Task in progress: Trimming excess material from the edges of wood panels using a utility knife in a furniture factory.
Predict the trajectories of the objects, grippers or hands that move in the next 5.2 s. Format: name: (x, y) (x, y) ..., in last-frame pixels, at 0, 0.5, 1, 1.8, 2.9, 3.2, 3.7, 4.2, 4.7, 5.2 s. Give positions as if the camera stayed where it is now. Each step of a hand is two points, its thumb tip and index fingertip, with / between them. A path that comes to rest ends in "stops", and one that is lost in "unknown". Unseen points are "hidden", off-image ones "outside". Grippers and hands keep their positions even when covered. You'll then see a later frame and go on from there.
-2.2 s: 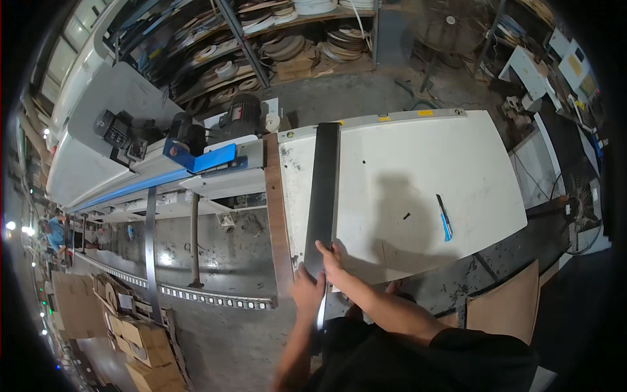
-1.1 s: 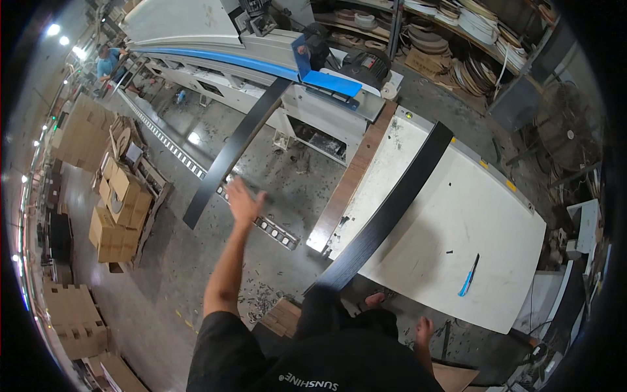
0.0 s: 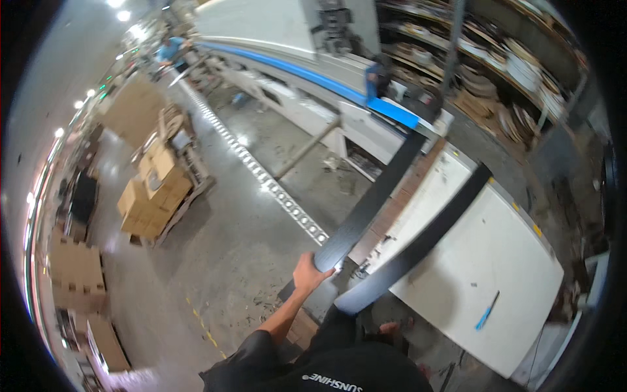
long black wood strip: (365, 211) (434, 229) (452, 239) (470, 253) stops
left hand: (332, 270)/(312, 255) (357, 288)/(338, 271) (379, 274)/(361, 252) (492, 349)/(504, 338) unknown
right hand: (417, 365)/(418, 367) (405, 371)/(402, 372) (401, 391)/(400, 388) outside unknown

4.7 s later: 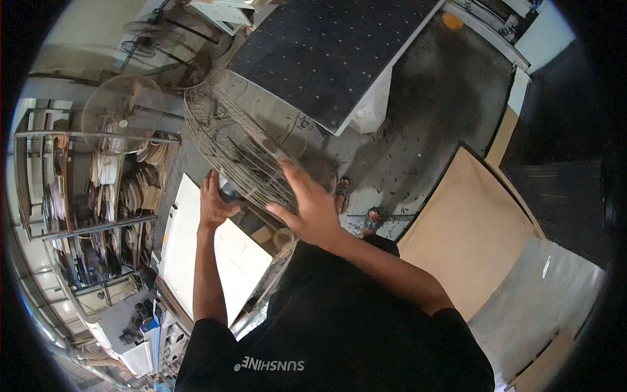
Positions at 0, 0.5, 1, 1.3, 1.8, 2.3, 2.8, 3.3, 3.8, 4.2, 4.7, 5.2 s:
pedestal fan with wire cage and black motor: (245, 162) (223, 166) (235, 161) (233, 161) (223, 159) (205, 94) (213, 88) (201, 89) (216, 45) (228, 43) (232, 50) (232, 50)
left hand: (249, 206)/(219, 167) (216, 196)/(193, 161) (211, 189)/(187, 183) (199, 180)/(196, 182) (193, 174)/(201, 169) (177, 110)/(184, 111) (174, 104)/(181, 108) (172, 106)/(177, 105) (179, 62)/(187, 68) (184, 60)/(187, 64) outside outside
right hand: (270, 207)/(287, 157) (217, 199)/(228, 153) (235, 206)/(253, 159) (235, 208)/(243, 153) (230, 195)/(229, 141) (197, 105)/(208, 72) (184, 94)/(196, 62) (184, 81)/(192, 53) (199, 32)/(208, 14) (209, 30)/(222, 13) (247, 60)/(251, 56) (228, 82)/(235, 82)

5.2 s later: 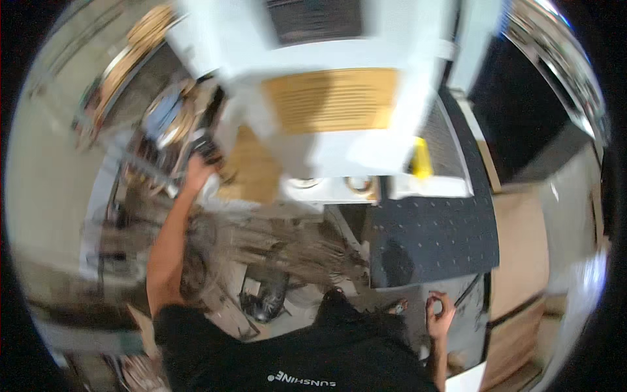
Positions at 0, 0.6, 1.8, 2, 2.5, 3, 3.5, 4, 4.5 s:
clear drink bottle with black flip lid: (212, 157) (294, 248) (547, 333) (551, 340) hidden hidden hidden hidden hidden
left hand: (222, 166)/(213, 154) (313, 238)/(290, 218) (557, 325)/(556, 325) (544, 325)/(550, 330) (539, 370)/(542, 373) unknown
right hand: (431, 298)/(433, 292) (497, 299)/(516, 277) (540, 325)/(542, 341) (548, 327)/(543, 350) (544, 369)/(527, 389) outside outside outside outside

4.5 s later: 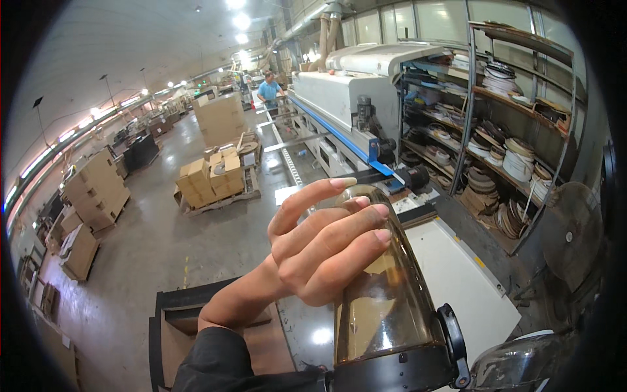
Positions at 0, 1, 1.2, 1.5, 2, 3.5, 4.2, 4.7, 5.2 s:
clear drink bottle with black flip lid: (382, 294) (421, 296) (424, 295) (427, 293) (429, 285) (376, 325) (426, 336) (442, 324) (459, 315)
left hand: (381, 241)/(379, 235) (413, 236)/(422, 223) (421, 237)/(430, 220) (424, 236)/(432, 217) (429, 236)/(433, 219) (372, 307)/(373, 291) (423, 301)/(424, 290) (439, 283)/(445, 274) (456, 263)/(466, 255)
right hand: (429, 348)/(432, 342) (431, 338)/(433, 333) (431, 339)/(433, 334) (432, 338)/(433, 333) (435, 340)/(436, 335) (432, 351)/(435, 346) (433, 350)/(438, 345) (436, 338)/(441, 333) (436, 331)/(440, 326)

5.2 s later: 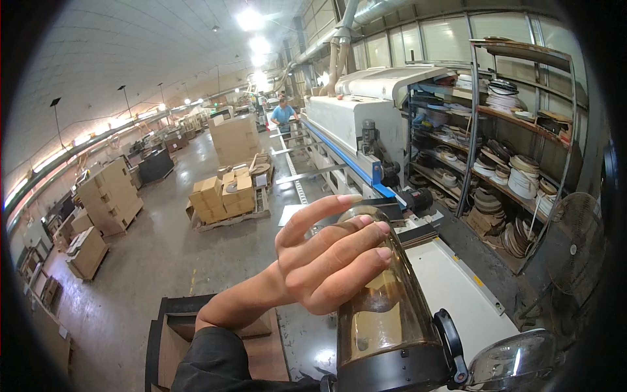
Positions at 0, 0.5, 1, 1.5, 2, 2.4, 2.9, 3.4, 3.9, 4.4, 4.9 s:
clear drink bottle with black flip lid: (384, 304) (386, 296) (390, 290) (394, 287) (398, 288) (412, 290) (426, 306) (383, 284) (448, 354) hidden hidden
left hand: (384, 257)/(383, 248) (390, 247)/(388, 237) (398, 247)/(391, 230) (401, 246)/(392, 231) (409, 253)/(398, 229) (421, 255)/(412, 235) (411, 313)/(414, 293) (372, 372)/(383, 346) (378, 384)/(392, 360) outside (380, 391)/(390, 380)
right hand: (425, 347)/(430, 343) (425, 343)/(429, 339) (425, 341)/(429, 338) (425, 341)/(429, 337) (425, 340)/(429, 337) (428, 340)/(431, 337) (442, 362)/(475, 329) (369, 370)/(411, 345) (383, 374)/(423, 375) unknown

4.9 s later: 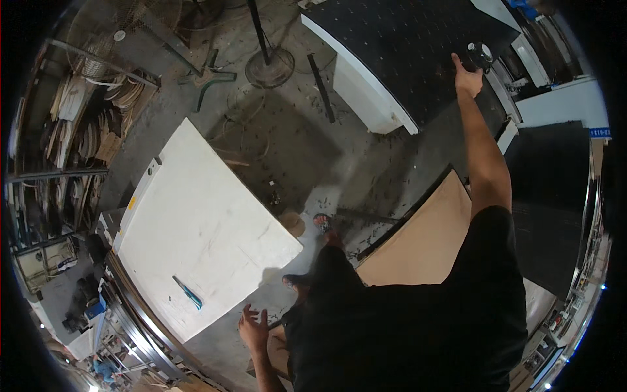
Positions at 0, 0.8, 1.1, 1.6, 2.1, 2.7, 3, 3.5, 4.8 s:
clear drink bottle with black flip lid: (476, 59) (464, 60) hidden hidden hidden hidden hidden hidden hidden
long black wood strip: hidden hidden hidden (150, 351) (150, 351) (155, 332) (155, 333) (160, 333) hidden
long black wood strip: hidden hidden hidden (144, 349) (144, 349) (144, 349) (144, 349) (150, 344) (152, 330)
left hand: (265, 313)/(251, 307) (282, 337)/(276, 337) (289, 347)/(288, 347) (261, 364)/(263, 363) (199, 377)/(202, 380) (192, 371)/(196, 366) (201, 370)/(202, 365) (184, 371)/(191, 368) (193, 363)/(198, 363)
right hand: (451, 54)/(474, 65) (331, 196)/(341, 174) (258, 321)/(246, 316) (223, 344)/(213, 338) (204, 344)/(202, 338) (179, 350)/(173, 342) (171, 353)/(161, 348) (177, 346)/(167, 339) (167, 334)/(169, 321)

